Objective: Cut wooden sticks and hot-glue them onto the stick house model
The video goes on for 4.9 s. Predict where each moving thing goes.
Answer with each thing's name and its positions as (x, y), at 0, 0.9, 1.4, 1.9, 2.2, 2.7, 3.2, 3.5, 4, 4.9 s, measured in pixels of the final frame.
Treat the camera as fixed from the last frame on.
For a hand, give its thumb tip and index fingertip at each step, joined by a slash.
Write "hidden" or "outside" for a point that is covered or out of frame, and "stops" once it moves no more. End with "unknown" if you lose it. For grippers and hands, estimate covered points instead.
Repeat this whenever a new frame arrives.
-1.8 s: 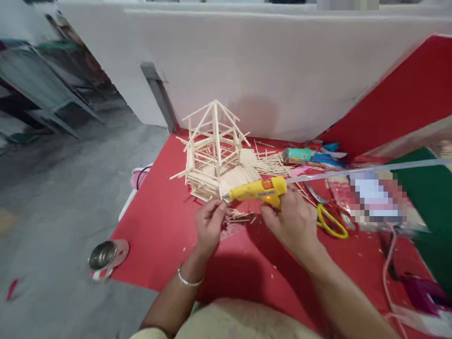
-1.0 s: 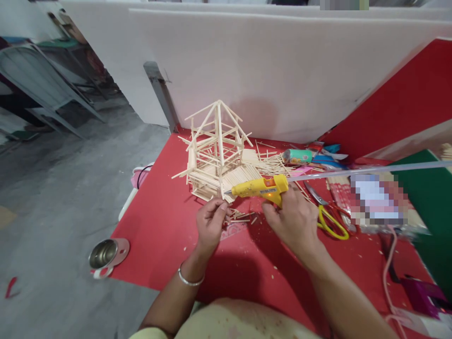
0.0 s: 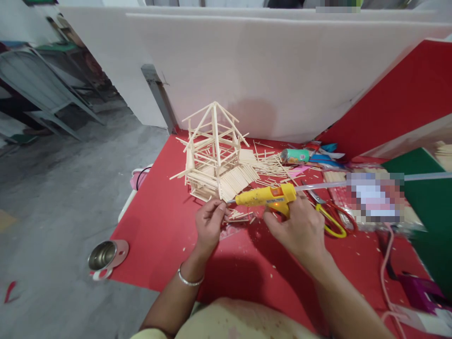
yellow hot glue gun: (270, 197) (317, 239) (264, 199) (273, 200) (272, 201) (302, 226) (291, 214) (282, 205) (267, 197) (259, 197)
left hand: (224, 203)/(227, 211) (223, 209)/(227, 212) (218, 208)/(223, 212) (220, 206)/(224, 205) (221, 205)/(218, 222) (221, 207)/(213, 226) (223, 204)/(218, 224) (223, 201)/(218, 219) stops
right hand: (270, 206)/(280, 199) (288, 248)/(319, 256) (256, 211)/(275, 203) (261, 212)/(281, 209) (262, 212)/(282, 212) (285, 236)/(310, 240) (276, 225)/(302, 226) (269, 216)/(293, 214) (261, 209)/(281, 203) (258, 209)/(274, 201)

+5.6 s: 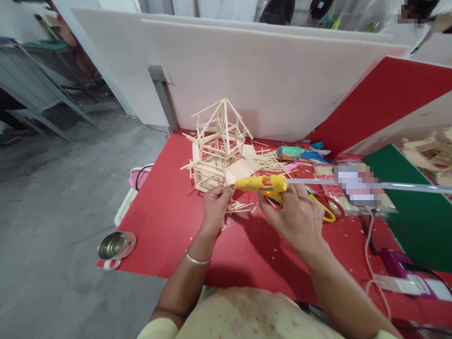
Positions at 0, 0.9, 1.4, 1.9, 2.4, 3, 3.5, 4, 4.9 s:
yellow hot glue gun: (266, 186) (264, 187) (265, 183) (261, 181) (287, 196) (293, 208) (267, 188) stops
right hand: (265, 195)/(277, 186) (263, 193)/(272, 185) (264, 190)/(275, 185) (260, 189)/(272, 185) (280, 203)/(297, 201) (290, 219)/(304, 223) (263, 194)/(275, 192) (263, 197)/(276, 191) (267, 196)/(278, 193)

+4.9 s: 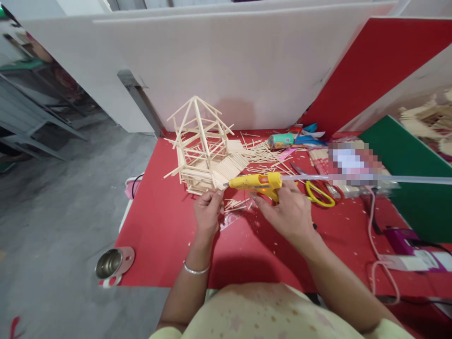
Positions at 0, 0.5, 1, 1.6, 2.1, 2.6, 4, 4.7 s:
yellow hot glue gun: (261, 183) (281, 201) (298, 232) (292, 237) (295, 243) (295, 243) (302, 228) (256, 189)
left hand: (221, 191)/(220, 206) (221, 192)/(219, 207) (224, 196)/(219, 207) (223, 196)/(218, 207) (227, 197)/(223, 209) (222, 195)/(224, 203) (232, 200)/(230, 203) (234, 203)/(234, 205)
right hand: (255, 194)/(268, 188) (275, 214)/(289, 210) (309, 246)/(312, 251) (305, 246)/(304, 253) (302, 216)/(307, 217) (276, 203)/(276, 199) (303, 244)/(303, 240) (258, 206)/(260, 201)

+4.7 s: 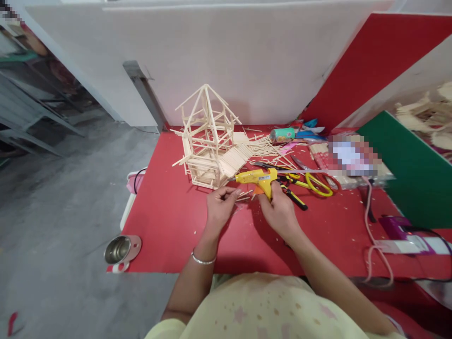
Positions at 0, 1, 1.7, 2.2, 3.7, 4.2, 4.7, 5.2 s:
yellow hot glue gun: (260, 179) (290, 224) (292, 221) stops
left hand: (241, 190)/(239, 193) (234, 190)/(236, 187) (243, 196)/(241, 200) (249, 195)/(244, 200) unknown
right hand: (263, 194)/(264, 190) (305, 239)/(307, 231) (249, 200)/(244, 194) (263, 185)/(266, 201) (267, 211)/(273, 223) (274, 192)/(271, 194) (248, 166)/(250, 167) (252, 172)/(251, 175)

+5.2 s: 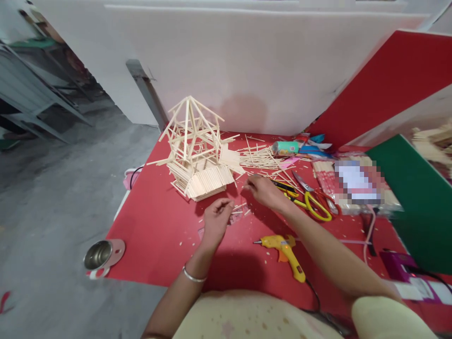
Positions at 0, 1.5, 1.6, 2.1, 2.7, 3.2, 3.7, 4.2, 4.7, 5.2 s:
short wooden stick: hidden hidden hidden hidden hidden (243, 209) (240, 205) (263, 194) (240, 187) (234, 178)
left hand: (233, 204)/(234, 204) (205, 201)/(207, 198) (204, 201)/(206, 198) (233, 223)/(231, 233) (225, 221)/(225, 231) (239, 205)/(239, 212) (244, 206)/(240, 209) (241, 204)/(239, 210) (237, 192)/(238, 193) (234, 178)/(232, 184)
right hand: (247, 187)/(246, 189) (231, 202)/(229, 199) (236, 200)/(235, 199) (234, 214)/(234, 222) (223, 215)/(223, 220) (246, 199)/(249, 211) (244, 208)/(241, 203) (261, 199)/(264, 214) (245, 197)/(242, 192) (238, 183)/(234, 181)

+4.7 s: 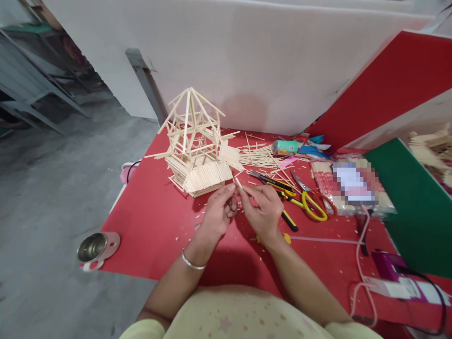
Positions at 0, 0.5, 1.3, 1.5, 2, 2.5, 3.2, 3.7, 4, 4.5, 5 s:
short wooden stick: (238, 183) (232, 174) (233, 173) (233, 173) (236, 205) hidden hidden hidden hidden hidden hidden
short wooden stick: hidden hidden hidden hidden hidden hidden (227, 206) (241, 181) (233, 173) stops
left hand: (235, 188)/(236, 189) (233, 174)/(230, 180) (234, 172)/(230, 177) (234, 173)/(230, 177) (211, 199)/(212, 200) (204, 206)/(206, 208) (224, 207)/(224, 210) (227, 184)/(231, 188) (233, 175)/(232, 183) (233, 171)/(229, 178) (233, 172)/(229, 177)
right hand: (243, 194)/(240, 189) (236, 179)/(233, 177) (237, 181)/(232, 177) (237, 180)/(232, 178) (240, 206)/(238, 206) (226, 219)/(228, 220) (232, 203)/(228, 202) (246, 189)/(243, 187) (239, 177)/(236, 176) (236, 178)/(233, 178) (238, 181)/(232, 179)

